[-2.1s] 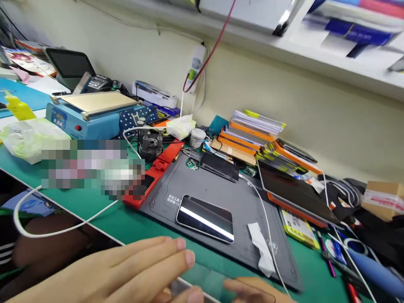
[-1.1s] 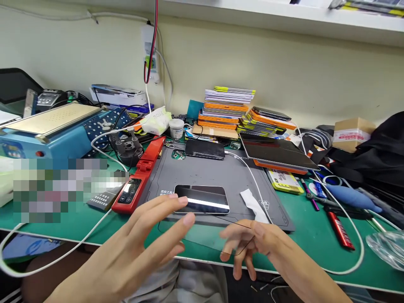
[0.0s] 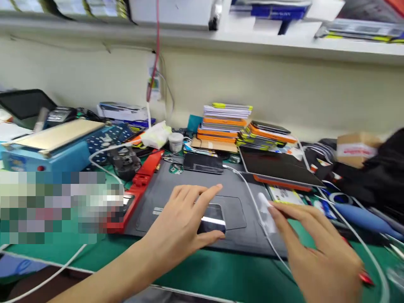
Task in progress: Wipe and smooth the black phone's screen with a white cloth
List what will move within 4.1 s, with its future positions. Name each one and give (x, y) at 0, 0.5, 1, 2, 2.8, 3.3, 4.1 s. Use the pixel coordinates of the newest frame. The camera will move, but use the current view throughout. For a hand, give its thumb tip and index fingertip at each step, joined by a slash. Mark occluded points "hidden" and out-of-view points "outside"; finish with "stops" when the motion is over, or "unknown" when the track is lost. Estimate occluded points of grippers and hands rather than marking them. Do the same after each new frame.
clear glass screen protector: (216, 213) (224, 219) (223, 219) (222, 214) stops
white cloth: (266, 212) (230, 222) (229, 224) (237, 227) (235, 224) (239, 230) (233, 230)
left hand: (213, 233)/(218, 190) (220, 230)/(231, 192) (220, 228)/(227, 193) (216, 226)/(228, 196) (216, 228)/(226, 203) (216, 226)/(225, 207) (216, 224)/(225, 207)
right hand: (267, 218)/(262, 211) (251, 223)/(241, 216) (237, 221)/(230, 219) (238, 220)/(231, 215) (238, 220)/(230, 213) (242, 221)/(235, 214) (238, 222)/(230, 213)

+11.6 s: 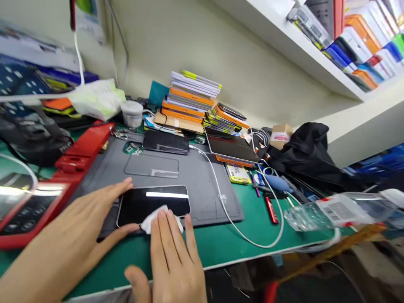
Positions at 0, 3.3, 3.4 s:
white cloth: (157, 220) (134, 200) (138, 192)
right hand: (127, 261)/(152, 215) (111, 230)/(134, 193) (122, 228)/(137, 196)

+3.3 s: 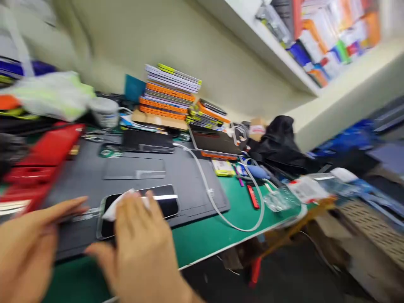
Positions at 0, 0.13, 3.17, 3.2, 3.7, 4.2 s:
white cloth: (118, 206) (121, 197) hidden hidden hidden (160, 196)
right hand: (93, 242)/(116, 199) (106, 239)/(120, 202) unknown

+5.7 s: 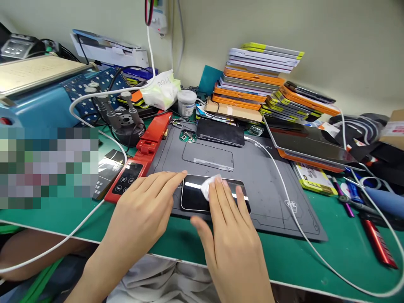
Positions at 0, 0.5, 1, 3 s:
white cloth: (209, 187) (198, 202) (182, 204) hidden
left hand: (167, 190)/(186, 173) (164, 188)/(185, 172) (150, 193)/(180, 161) unknown
right hand: (191, 222)/(211, 187) (178, 235)/(198, 193) (163, 241)/(184, 193) unknown

